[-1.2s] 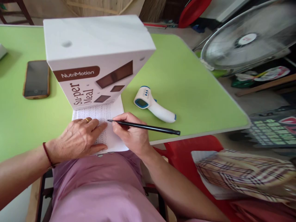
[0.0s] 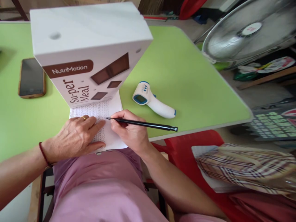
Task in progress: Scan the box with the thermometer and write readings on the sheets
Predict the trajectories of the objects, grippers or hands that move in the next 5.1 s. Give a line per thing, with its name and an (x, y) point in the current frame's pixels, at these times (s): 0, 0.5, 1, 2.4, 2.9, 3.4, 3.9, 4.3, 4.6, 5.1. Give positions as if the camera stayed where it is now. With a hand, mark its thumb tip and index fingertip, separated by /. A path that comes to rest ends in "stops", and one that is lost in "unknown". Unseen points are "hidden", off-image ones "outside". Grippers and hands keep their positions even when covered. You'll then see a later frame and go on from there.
white NutriMotion meal box: (90, 54) (90, 54) (90, 54) (90, 54) (90, 55) (92, 65) (94, 75) (96, 71) stops
white and blue infrared thermometer: (152, 101) (152, 101) (152, 101) (152, 101) (152, 101) (152, 101) (148, 96) (172, 119) (123, 138) (122, 139)
black pen: (142, 124) (142, 124) (149, 123) (151, 127) (132, 142) (147, 132) (131, 123) stops
left hand: (107, 143)/(101, 124) (107, 143)/(101, 124) (107, 143)/(101, 124) (103, 138)/(98, 127) (87, 103)/(71, 80) unknown
right hand: (113, 120)/(112, 121) (113, 119)/(112, 120) (116, 119)/(116, 121) (119, 118)/(117, 118) (113, 141)/(115, 119) (127, 119)/(122, 110) (149, 104)/(145, 92) (140, 140)/(135, 123) (111, 158)/(107, 147) (110, 156)/(106, 144)

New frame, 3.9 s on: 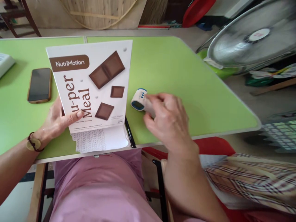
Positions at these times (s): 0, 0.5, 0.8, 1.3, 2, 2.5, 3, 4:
white NutriMotion meal box: (92, 85) (94, 82) (94, 81) (95, 81) (95, 83) (90, 76) (90, 72) (90, 72)
white and blue infrared thermometer: (146, 103) (159, 126) (116, 142) (114, 143) (111, 144) (145, 108) stops
black pen: (130, 133) (130, 133) (130, 133) (130, 133) (130, 133) (130, 133) (130, 133) (142, 132)
left hand: (85, 113)/(82, 100) (88, 117)/(87, 103) (88, 117)/(86, 104) (88, 117)/(86, 106) (86, 119)/(81, 105) (87, 115)/(78, 98) (77, 106)/(59, 86) (102, 144)/(102, 125)
right hand: (147, 111)/(142, 99) (132, 144)/(129, 128) (104, 159)/(103, 150) (103, 157)/(102, 147) (103, 163)/(103, 158) (140, 113)/(145, 105) (128, 119)/(128, 119) (118, 122)/(112, 119)

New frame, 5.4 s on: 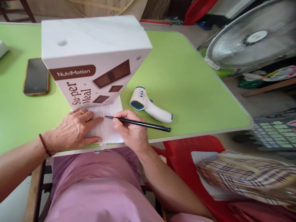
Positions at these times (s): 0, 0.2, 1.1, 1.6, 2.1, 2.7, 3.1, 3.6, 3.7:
left hand: (103, 139)/(101, 119) (102, 139)/(101, 120) (97, 137)/(96, 117) (96, 136)/(97, 117) stops

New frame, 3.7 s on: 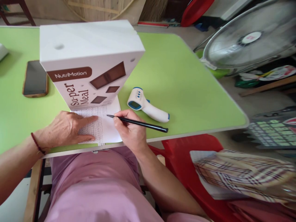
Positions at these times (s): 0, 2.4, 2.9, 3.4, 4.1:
white NutriMotion meal box: (92, 64) (94, 62) (96, 62) (95, 66) (93, 82)
white and blue infrared thermometer: (147, 106) (147, 106) (147, 106) (147, 106) (173, 129)
black pen: (138, 123) (124, 123) stops
left hand: (93, 136)/(94, 118) (83, 109)/(67, 76) (82, 112)/(66, 76) (87, 106)/(75, 84) (84, 106)/(80, 97)

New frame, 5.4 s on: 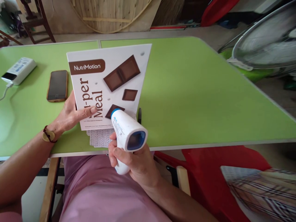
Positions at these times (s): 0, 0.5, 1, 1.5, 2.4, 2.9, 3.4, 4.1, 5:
white NutriMotion meal box: (109, 85) (109, 85) (108, 86) (105, 87) (104, 71) (102, 69) stops
white and blue infrared thermometer: (126, 137) (126, 137) (127, 138) (163, 99) (141, 98) (147, 98) stops
black pen: (140, 115) (140, 115) (140, 115) (140, 115) (140, 115) (145, 133) (162, 131) (160, 134) (154, 132)
left hand: (99, 110)/(94, 98) (99, 110)/(94, 98) (97, 116)/(95, 104) (98, 113)/(98, 97) (95, 106)/(82, 83) (95, 116)/(87, 103) (113, 149)/(114, 126) (112, 146)/(113, 125) (113, 145)/(114, 125)
right hand: (109, 150)/(109, 145) (108, 151)/(114, 158) (110, 152)/(111, 148) (155, 111)/(157, 112) (142, 103)/(136, 94) (143, 120)/(142, 115) (156, 120)/(145, 120) (131, 126)/(128, 125) (126, 124)/(125, 126)

